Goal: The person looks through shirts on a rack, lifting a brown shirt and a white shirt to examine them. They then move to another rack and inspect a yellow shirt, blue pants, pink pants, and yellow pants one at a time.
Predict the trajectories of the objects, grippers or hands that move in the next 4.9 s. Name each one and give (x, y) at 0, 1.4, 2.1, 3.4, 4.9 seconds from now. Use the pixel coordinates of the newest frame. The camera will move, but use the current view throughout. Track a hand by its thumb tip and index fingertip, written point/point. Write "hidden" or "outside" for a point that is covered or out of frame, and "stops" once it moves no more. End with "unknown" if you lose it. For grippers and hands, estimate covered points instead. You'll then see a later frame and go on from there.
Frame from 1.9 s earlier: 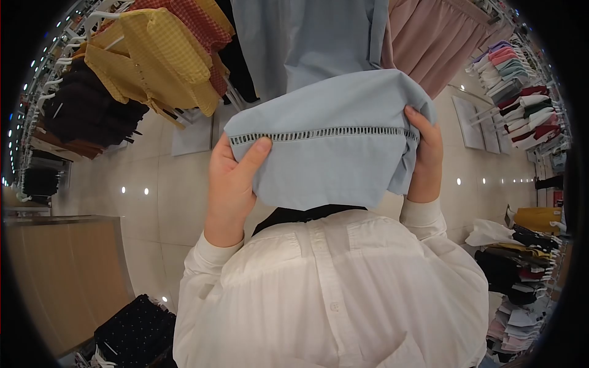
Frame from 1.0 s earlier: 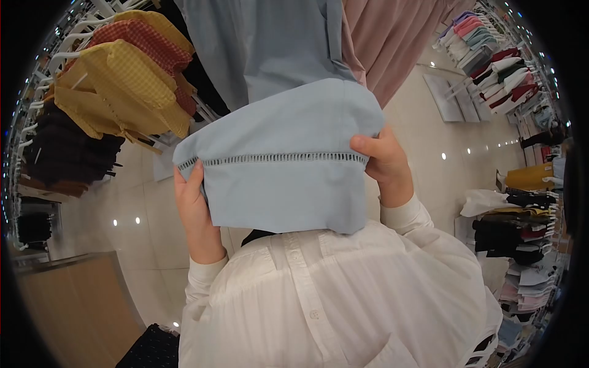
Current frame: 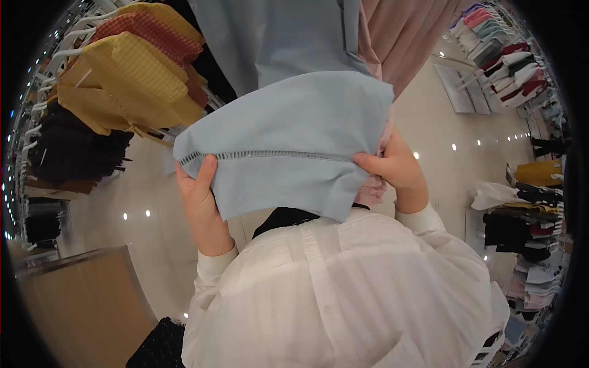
light blue pants: (290, 87) (297, 80) (306, 83) (299, 89) (270, 65)
pink pants: (400, 41) (408, 30) (405, 37) hidden (378, 61)
left hand: (210, 154)/(194, 136) (214, 172)/(253, 141) (285, 167)/(279, 143) (275, 163)/(265, 145) (202, 172)/(197, 166)
right hand: (357, 160)/(360, 105) (382, 141)/(374, 89) (391, 144)/(384, 90) unknown

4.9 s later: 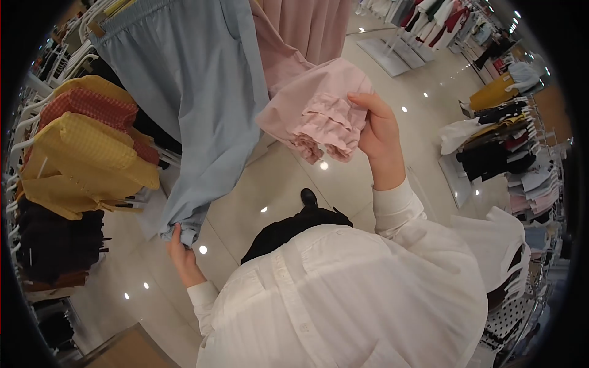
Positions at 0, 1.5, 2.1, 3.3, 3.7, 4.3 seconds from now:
light blue pants: (202, 101) outside (178, 22) (240, 37) (322, 46) (330, 40)
pink pants: (299, 60) (303, 32) stops
left hand: (177, 224)/(171, 220) outside outside (161, 103)/(142, 91) (274, 138)/(271, 132) (232, 154)/(233, 141)
right hand: (353, 95)/(341, 78) outside outside outside outside outside

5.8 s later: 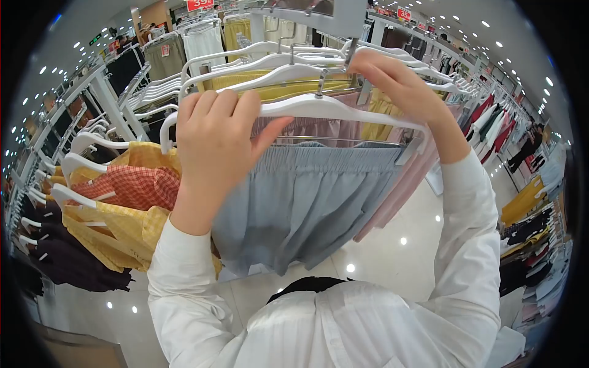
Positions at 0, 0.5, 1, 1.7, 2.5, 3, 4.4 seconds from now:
light blue pants: (294, 202) (298, 196) (310, 194) (363, 159) stops
pink pants: (405, 184) (405, 184) (405, 184) (405, 184) (439, 151) (451, 146) (377, 238)
pink pants: (313, 127) (323, 116) (444, 188) (482, 208) (479, 187) (474, 183) (460, 152)
left hand: (277, 120)/(251, 102) (275, 114)/(244, 110) (238, 93)/(225, 79) (412, 153)/(414, 127) (428, 113)/(418, 99) (449, 108)/(444, 85) (450, 268)/(420, 267)
right hand: (361, 88)/(343, 82) (357, 57)/(347, 43) (512, 145)/(513, 147) (538, 182)/(540, 192) (541, 173)/(544, 185) (525, 153)/(528, 148) (504, 121)/(508, 125)

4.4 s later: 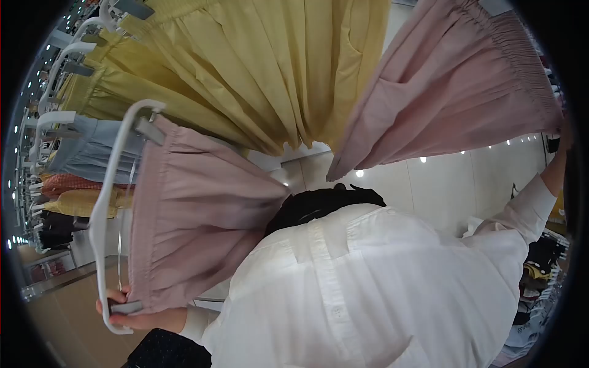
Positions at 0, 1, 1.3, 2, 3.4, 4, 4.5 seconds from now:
pink pants: (198, 216) (204, 239) (197, 241) (216, 237) (134, 173) (115, 195) (126, 188)
pink pants: (451, 92) (299, 64) (280, 65) (258, 61) stops
left hand: (109, 321)/(98, 298) (128, 345)/(120, 332) (115, 334)/(112, 323) (124, 304)/(124, 291) (44, 195)/(43, 166) (72, 192)/(77, 182) (86, 187)/(85, 186)

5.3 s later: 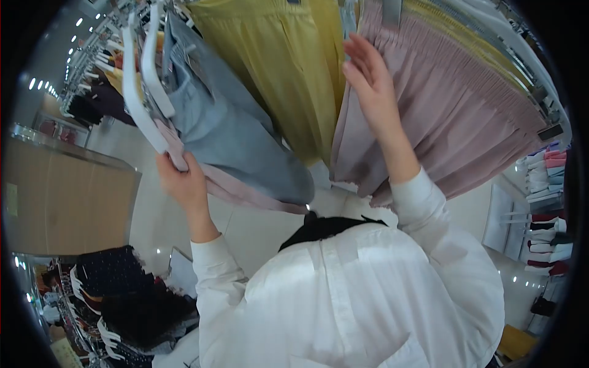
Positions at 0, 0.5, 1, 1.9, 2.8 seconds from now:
light blue pants: (235, 133) (226, 133) (235, 128) (175, 90) (190, 92)
pink pants: (221, 184) (216, 179) (228, 170) (166, 136) (179, 140)
yellow pants: (281, 69) (300, 88) (305, 89) (241, 128) (233, 132)
left hand: (183, 152)/(159, 138) (196, 153)/(183, 140) (205, 143)/(214, 118) (199, 142)/(190, 132) (200, 146)/(193, 132)
right hand: (336, 70)/(351, 38) (346, 72)/(345, 63) (362, 90)/(361, 85) (342, 106)/(350, 90) (364, 51)/(364, 50)

